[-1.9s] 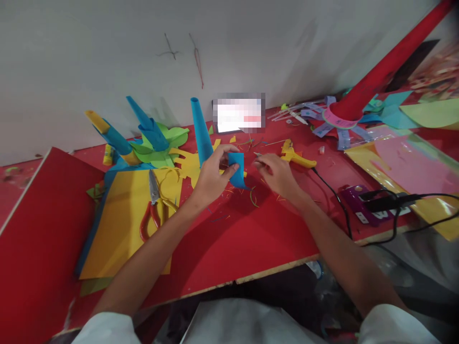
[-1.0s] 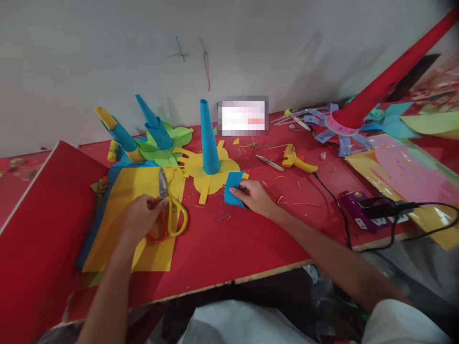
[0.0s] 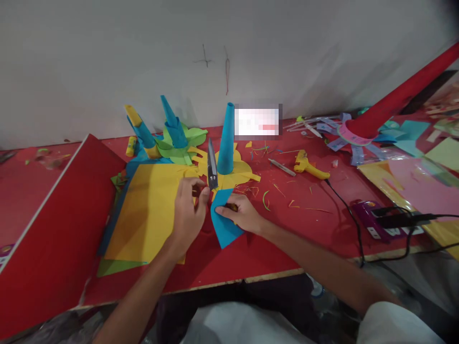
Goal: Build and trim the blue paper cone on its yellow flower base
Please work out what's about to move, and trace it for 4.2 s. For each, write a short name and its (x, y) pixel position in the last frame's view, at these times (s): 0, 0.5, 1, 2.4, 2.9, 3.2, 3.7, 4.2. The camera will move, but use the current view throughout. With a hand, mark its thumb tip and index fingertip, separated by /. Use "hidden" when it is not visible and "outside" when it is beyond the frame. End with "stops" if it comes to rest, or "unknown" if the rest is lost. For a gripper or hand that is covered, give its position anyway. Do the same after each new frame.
scissors with yellow and red handles: (213, 182) (224, 188) (239, 179) (220, 215) (233, 182) (235, 180) (235, 184) (235, 185)
blue paper piece: (225, 220) (207, 177) (181, 121) (166, 132) (168, 135) (185, 143) (199, 157) (203, 163)
left hand: (203, 189)/(203, 191) (206, 167)/(203, 173) (190, 109)/(181, 105) (176, 113)/(164, 124) (173, 123)/(162, 136) (182, 138)/(175, 146) (199, 149)/(193, 158) (207, 154)/(204, 163)
right hand: (214, 208)/(217, 212) (223, 201)/(223, 177) (232, 189)/(230, 188) (228, 223)/(219, 209) (240, 206)/(231, 202) (236, 199)/(234, 197) (230, 201)/(238, 197) (228, 202)/(239, 197)

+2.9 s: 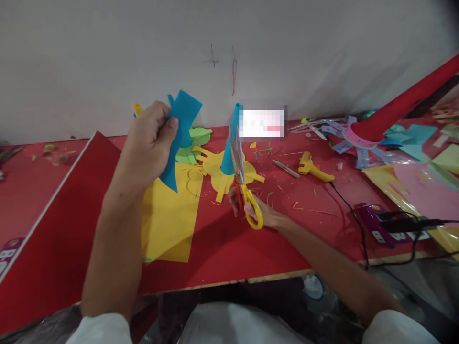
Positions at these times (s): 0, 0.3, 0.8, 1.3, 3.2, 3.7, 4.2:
blue paper piece: (177, 134) (194, 141) (207, 156) (211, 162) (209, 136) (219, 145) (220, 145)
left hand: (183, 122)/(172, 134) (191, 137)/(184, 144) (208, 148)/(202, 157) (216, 153)/(212, 162) (214, 138)/(213, 136) (225, 132)/(224, 143) (223, 142)/(214, 141)
right hand: (247, 205)/(236, 201) (242, 199)/(239, 196) (236, 200)/(243, 196) (233, 201)/(243, 197) (240, 198)/(238, 198) (249, 194)/(241, 195) (249, 195)/(241, 195)

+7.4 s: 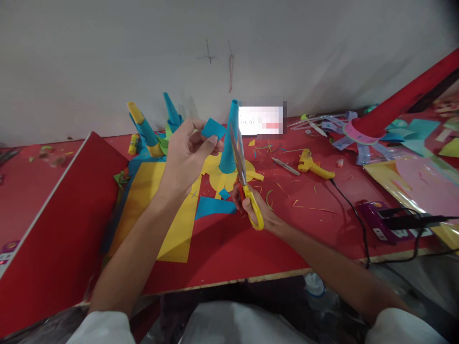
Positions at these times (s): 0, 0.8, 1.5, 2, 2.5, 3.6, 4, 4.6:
blue paper piece: (214, 130) (223, 138) (227, 139) (226, 138) (226, 138) (224, 136) stops
left hand: (225, 135)/(214, 139) (229, 140)/(220, 150) (226, 149)/(220, 154) (228, 148)/(217, 155) (228, 148)/(219, 155) (224, 144)/(221, 152) (223, 141)/(219, 149) (225, 140)/(216, 152)
right hand: (244, 198)/(235, 198) (239, 199)/(240, 200) (241, 196)/(241, 199) (240, 197)/(242, 200) (241, 197)/(241, 201) (242, 199)/(244, 202) stops

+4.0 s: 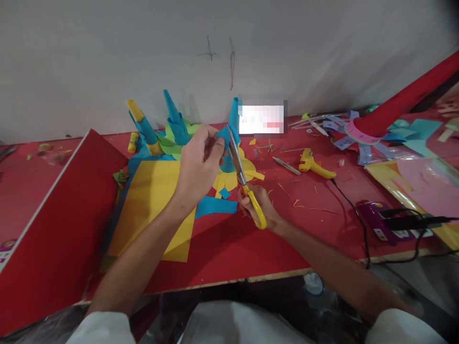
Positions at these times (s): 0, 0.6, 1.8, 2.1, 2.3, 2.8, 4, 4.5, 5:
blue paper piece: (224, 137) (223, 135) (228, 143) (227, 141) (224, 140) (220, 139) (226, 141) (231, 144) (227, 141)
left hand: (225, 140)/(221, 148) (227, 139)/(218, 151) (225, 147)/(225, 155) (224, 142)/(222, 150) (226, 136)/(218, 147) (222, 134)/(215, 144) (230, 137)/(220, 143) (235, 144)/(226, 149) (231, 142)/(224, 144)

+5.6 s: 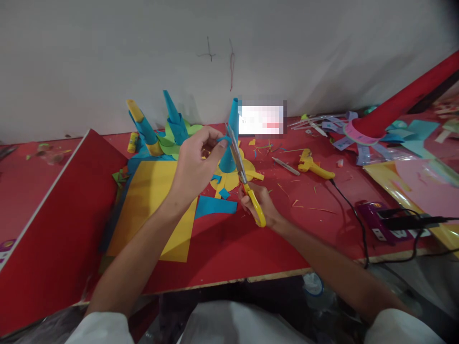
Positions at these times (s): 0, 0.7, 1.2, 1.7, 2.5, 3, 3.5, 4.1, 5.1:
left hand: (227, 142)/(223, 148) (231, 134)/(225, 139) (230, 140)/(227, 138) (231, 136)/(222, 139) (233, 140)/(223, 148) (235, 143)/(225, 152) (234, 143)/(225, 151) (231, 139)/(222, 147) (231, 134)/(220, 143)

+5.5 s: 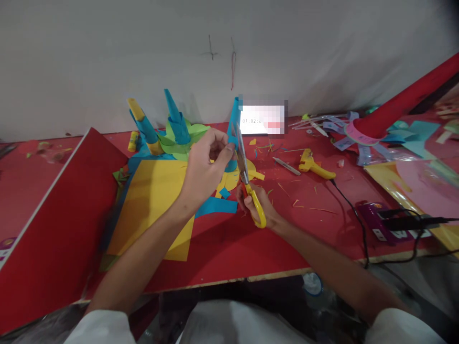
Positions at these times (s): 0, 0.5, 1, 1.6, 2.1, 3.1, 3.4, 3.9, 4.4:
blue paper piece: (232, 142) (231, 140) (229, 139) (225, 136) (226, 137) (228, 142) (227, 138) stops
left hand: (238, 144)/(230, 150) (232, 144)/(227, 150) (231, 142)/(224, 149) (231, 135)/(222, 146) (232, 139)/(224, 147) (227, 144)/(226, 149) (231, 140)/(224, 146) stops

